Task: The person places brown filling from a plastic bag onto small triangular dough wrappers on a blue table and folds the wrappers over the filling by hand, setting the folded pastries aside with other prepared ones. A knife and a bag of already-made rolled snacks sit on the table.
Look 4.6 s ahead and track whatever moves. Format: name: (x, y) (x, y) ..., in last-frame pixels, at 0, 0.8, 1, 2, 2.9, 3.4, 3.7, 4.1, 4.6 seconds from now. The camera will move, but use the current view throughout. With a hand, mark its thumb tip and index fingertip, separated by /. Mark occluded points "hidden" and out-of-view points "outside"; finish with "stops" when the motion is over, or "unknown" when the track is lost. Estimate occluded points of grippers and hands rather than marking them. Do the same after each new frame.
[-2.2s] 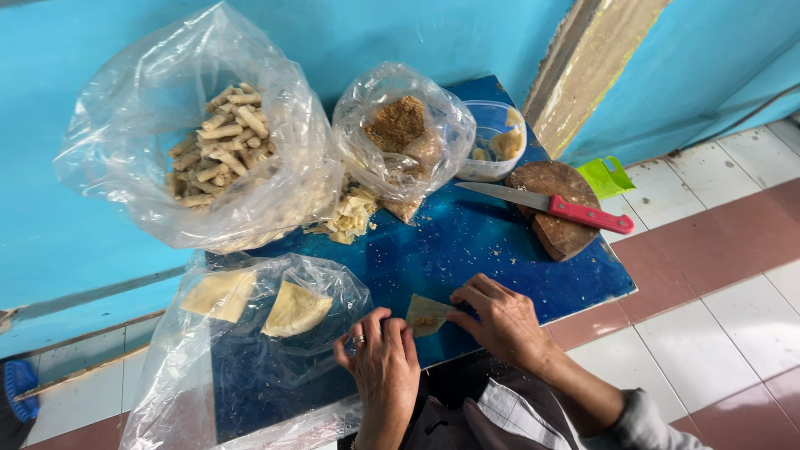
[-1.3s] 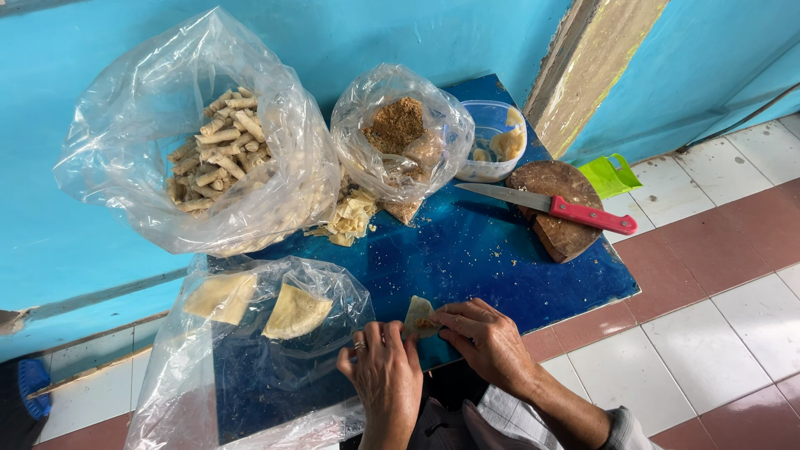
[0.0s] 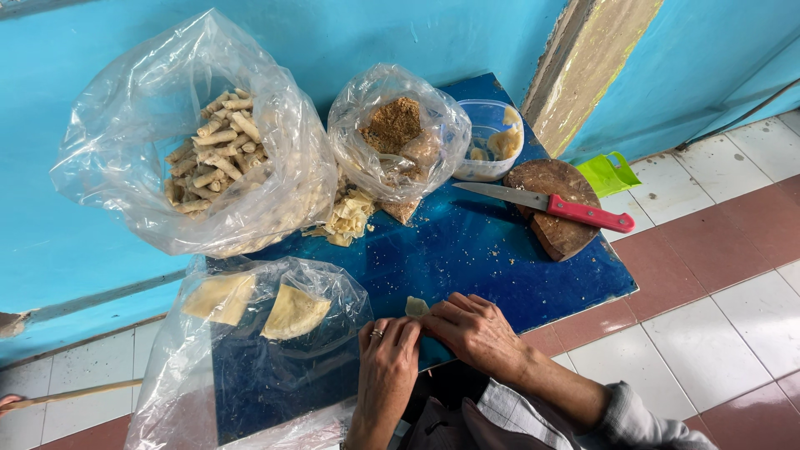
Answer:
left hand: (418, 339)/(417, 324) (410, 313)/(404, 313) (413, 323)/(409, 312) (406, 315)/(405, 305) (410, 310)/(407, 295) (409, 305)/(407, 296) (405, 317)/(400, 318) (316, 356)/(321, 346) (282, 343)/(267, 327)
right hand: (431, 338)/(423, 319) (428, 333)/(420, 317) (420, 321)/(414, 310) (413, 309)/(421, 298) (422, 308)/(420, 299) (418, 303)/(419, 291) (419, 325)/(410, 309) (353, 284)/(338, 281) (308, 326)/(295, 310)

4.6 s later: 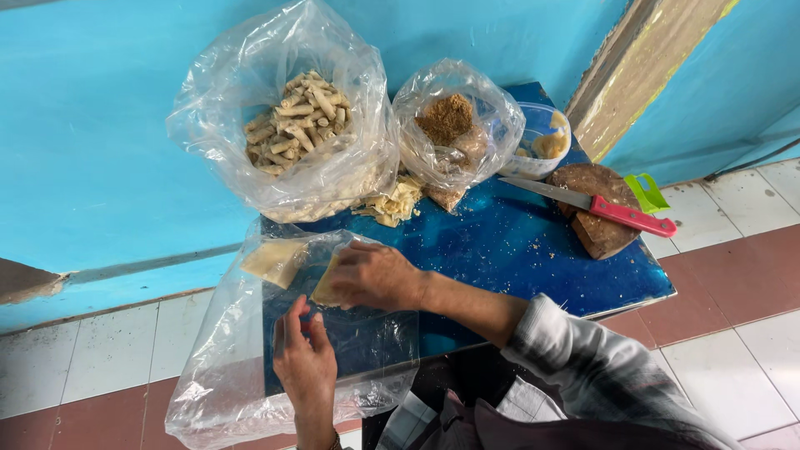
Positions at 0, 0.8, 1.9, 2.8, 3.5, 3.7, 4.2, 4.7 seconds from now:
triangular dough wrapper: hidden (330, 282) (453, 291) (460, 293) stops
left hand: (317, 316)/(305, 299) (338, 311)/(335, 294) (421, 323)/(424, 302) (444, 332)/(445, 317) stops
right hand: (344, 301)/(334, 285) (341, 279)/(341, 273) (460, 334)/(445, 311) (532, 189)/(531, 176) (477, 303)/(450, 289) (483, 299)/(456, 278) (485, 291)/(451, 274) (468, 156)/(462, 146)

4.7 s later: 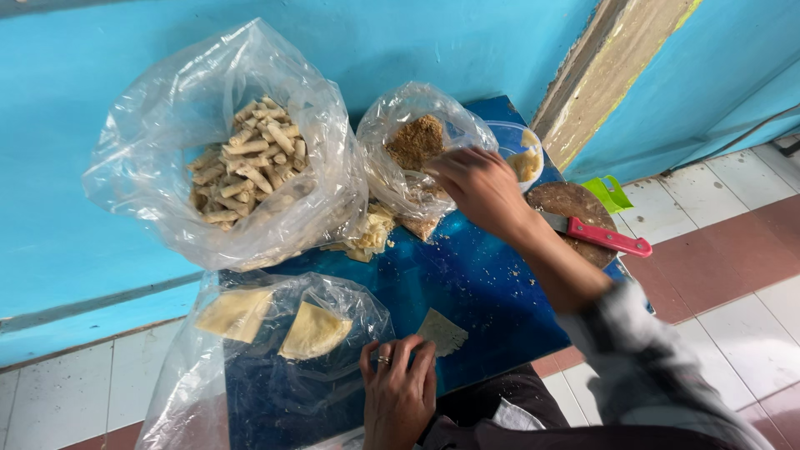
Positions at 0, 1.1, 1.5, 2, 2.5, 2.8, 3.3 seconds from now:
small translucent plastic spoon: hidden hidden hidden hidden (431, 167) (444, 294) (441, 322)
left hand: (431, 361)/(430, 346) (426, 363)/(427, 349) (427, 363)/(427, 349) (428, 363)/(429, 348) (403, 355)/(402, 340) (418, 360)/(415, 341) (414, 354)/(410, 342)
right hand: (440, 177)/(433, 166) (401, 237)/(384, 206) (406, 169)/(411, 167) (412, 158)/(417, 166) (450, 170)/(447, 171) (470, 287)/(468, 280) (475, 328)/(460, 310)

